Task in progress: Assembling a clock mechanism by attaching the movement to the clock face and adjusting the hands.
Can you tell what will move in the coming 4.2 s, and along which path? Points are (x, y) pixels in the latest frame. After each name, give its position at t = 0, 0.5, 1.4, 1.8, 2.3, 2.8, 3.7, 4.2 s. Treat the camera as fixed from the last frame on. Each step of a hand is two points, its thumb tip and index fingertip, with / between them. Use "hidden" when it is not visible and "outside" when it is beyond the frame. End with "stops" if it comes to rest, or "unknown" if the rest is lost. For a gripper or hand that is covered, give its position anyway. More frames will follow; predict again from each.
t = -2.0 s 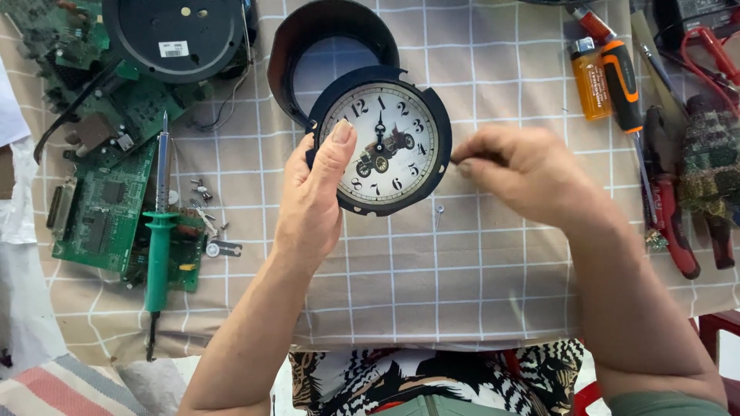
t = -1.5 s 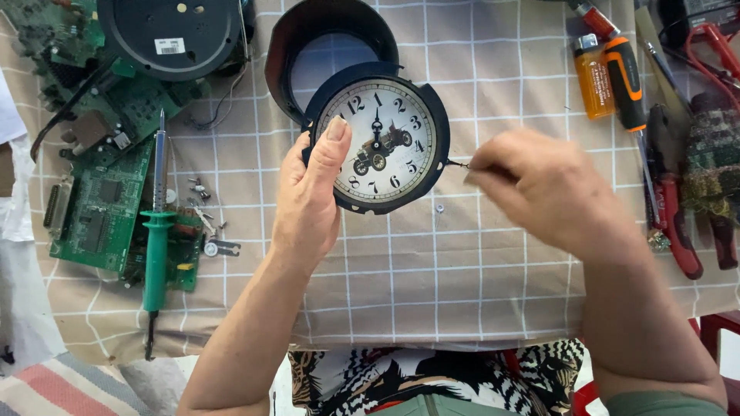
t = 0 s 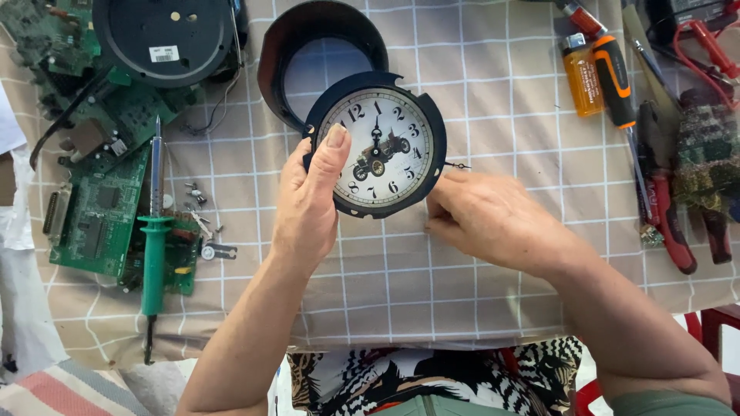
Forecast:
left hand: (336, 141)/(310, 141) (333, 134)/(352, 137) (336, 126)/(355, 129) (335, 127)/(352, 132) (331, 133)/(348, 136) (332, 131)/(348, 133) (329, 140)/(306, 141) (331, 138)/(311, 135)
right hand: (437, 223)/(447, 219) (436, 221)/(443, 214) (433, 218)/(443, 206) (440, 211)/(445, 202) (438, 212)/(441, 202) (433, 210)/(434, 205) (453, 189)/(456, 186) (443, 200)/(450, 188)

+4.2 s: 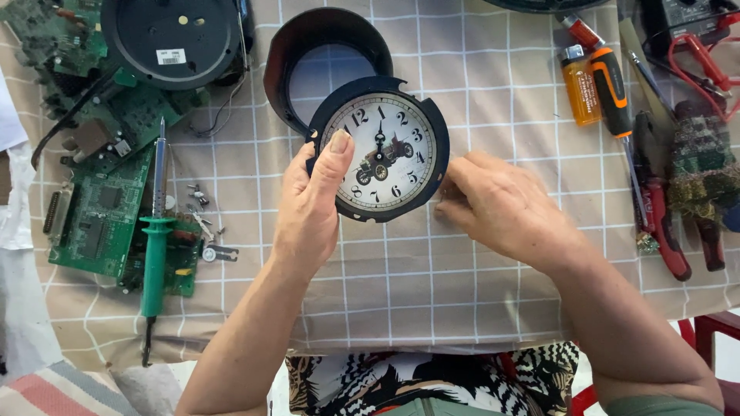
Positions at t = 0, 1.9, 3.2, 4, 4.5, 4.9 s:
left hand: (339, 144)/(317, 140) (341, 140)/(354, 143) (338, 139)/(353, 139) (346, 148)/(321, 146) (352, 150)/(332, 142) (351, 147)/(359, 137)
right hand: (446, 206)/(454, 195) (438, 206)/(442, 208) (478, 186)/(466, 176) (481, 149)/(474, 132) (478, 141)/(472, 125) (490, 115)/(461, 114)

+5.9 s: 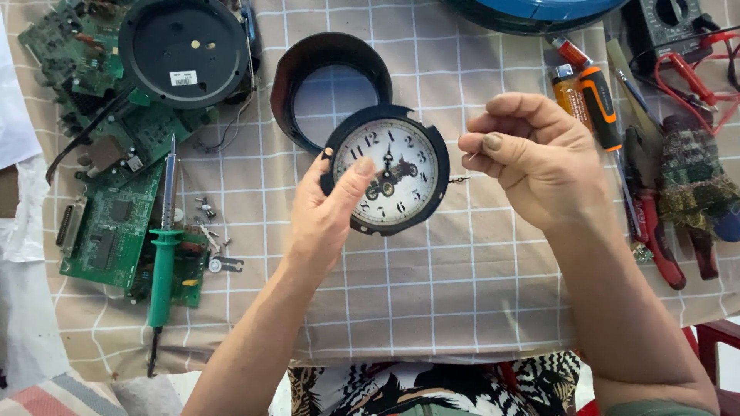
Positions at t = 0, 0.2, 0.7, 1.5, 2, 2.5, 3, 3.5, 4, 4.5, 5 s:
round clock face with black rim: (385, 170) (403, 185) (430, 219) (431, 236) (435, 239) (435, 239) (416, 188) (410, 176) (413, 183) stops
thin silver clock hand: (474, 155) (472, 166) (449, 184) (425, 196) (425, 193) (425, 191) (488, 155) (450, 174) (421, 189) stops
left hand: (368, 166)/(356, 151) (391, 179)/(365, 126) (419, 208)/(420, 164) (423, 212)/(433, 177) (418, 206)/(433, 174) (419, 206)/(432, 176) (392, 181)/(386, 144) (389, 176)/(383, 154) (400, 187)/(403, 168) (402, 190)/(402, 172) (406, 195)/(404, 174)
right hand: (488, 143)/(494, 109) (489, 152)/(500, 123) (468, 182)/(486, 160) (447, 194)/(447, 184) (458, 180)/(453, 161) (435, 196)/(429, 176) (503, 149)/(505, 148) (458, 175)/(448, 156) (441, 193)/(434, 184) (442, 196)/(434, 183) (443, 197)/(432, 191)

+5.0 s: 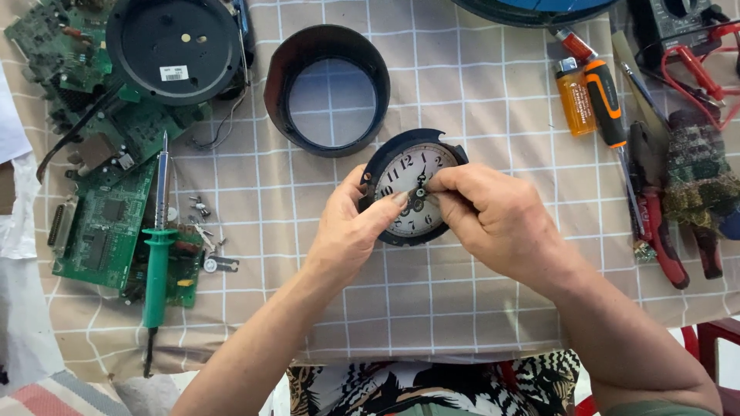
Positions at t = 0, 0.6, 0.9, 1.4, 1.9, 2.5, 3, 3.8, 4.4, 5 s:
round clock face with black rim: (415, 187) (414, 190) (414, 190) (410, 191) (406, 187) (412, 191) (413, 191) (412, 193) (412, 189) (369, 161)
thin silver clock hand: (422, 193) (419, 196) (418, 197) (417, 199) (414, 195) (413, 200) (414, 199) (414, 201) (413, 199) (378, 168)
left hand: (405, 196)/(403, 173) (407, 201)/(400, 176) (408, 205)/(399, 175) (406, 203)/(395, 177) (402, 199)/(394, 170) (403, 207)/(393, 178) (405, 209)/(395, 175) (401, 212)/(395, 176) (402, 207)/(395, 169) (367, 179)/(349, 149)
right hand: (443, 197)/(432, 191) (441, 201)/(430, 200) (437, 201)/(426, 203) (441, 197)/(433, 190) (433, 197)/(447, 119) (434, 204)/(433, 140) (434, 204)/(438, 147) (434, 206)/(438, 154) (430, 204)/(441, 153) (481, 149)/(478, 135)

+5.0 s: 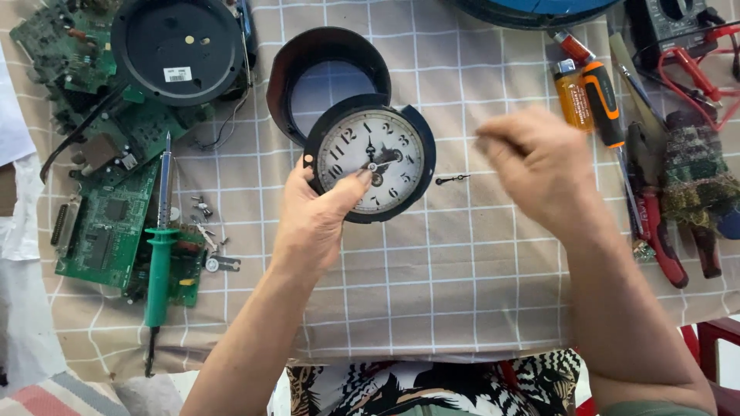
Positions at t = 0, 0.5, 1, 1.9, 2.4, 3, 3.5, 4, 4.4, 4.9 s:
round clock face with black rim: (370, 158) (384, 169) (391, 175) (385, 170) (390, 173) (394, 176) (387, 170) stops
thin silver clock hand: (378, 165) (391, 174) (398, 179) (392, 175) (397, 178) (400, 181) (394, 174) stops
left hand: (367, 176)/(350, 146) (366, 166)/(365, 148) (371, 169)/(373, 147) (361, 159)/(367, 149) (367, 161)/(374, 148) (372, 163)/(378, 151) (363, 159)/(371, 145) (366, 159)/(372, 147) (364, 167)/(372, 149) (364, 158)/(370, 145)
right hand: (480, 146)/(477, 133) (437, 186)/(441, 179) (437, 188)/(437, 189) (463, 182)/(460, 173) (463, 184)/(466, 177) (461, 185)/(464, 180) (452, 192)/(448, 182) (460, 172)/(458, 164) (463, 186)/(471, 182) (460, 185)/(470, 187)

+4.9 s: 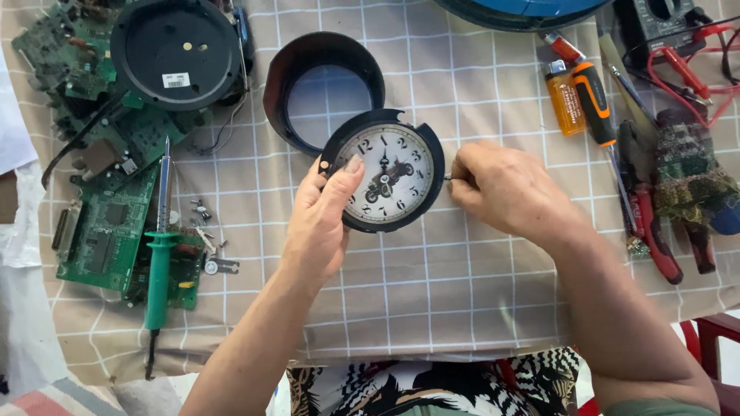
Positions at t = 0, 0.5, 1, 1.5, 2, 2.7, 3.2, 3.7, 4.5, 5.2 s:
round clock face with black rim: (383, 171) (375, 167) (386, 175) (397, 181) (404, 183) (406, 184) (405, 184) (406, 184) (398, 182) (398, 179)
thin silver clock hand: (388, 176) (382, 173) (392, 180) (405, 185) hidden hidden hidden hidden hidden hidden
ornate black clock hand: (450, 178) (444, 179) (437, 180) (429, 181) (412, 186) (413, 190) (412, 190) (412, 190) (407, 188) (406, 187)
left hand: (358, 158)/(363, 146) (350, 155)/(355, 149) (362, 161)/(367, 147) (382, 178)/(385, 162) (398, 194)/(388, 169) (401, 197)/(386, 169) (401, 198)/(387, 170) (403, 198)/(386, 168) (397, 193)/(382, 163) (394, 190)/(383, 159)
right hand: (453, 184)/(464, 186) (459, 183)/(432, 182) (467, 154)/(448, 145) (443, 181)/(440, 164) (425, 190)/(423, 182) (424, 192)/(423, 190) (423, 192)/(424, 193) (423, 191)/(424, 194) (413, 192)/(420, 185) (416, 196)/(434, 114)

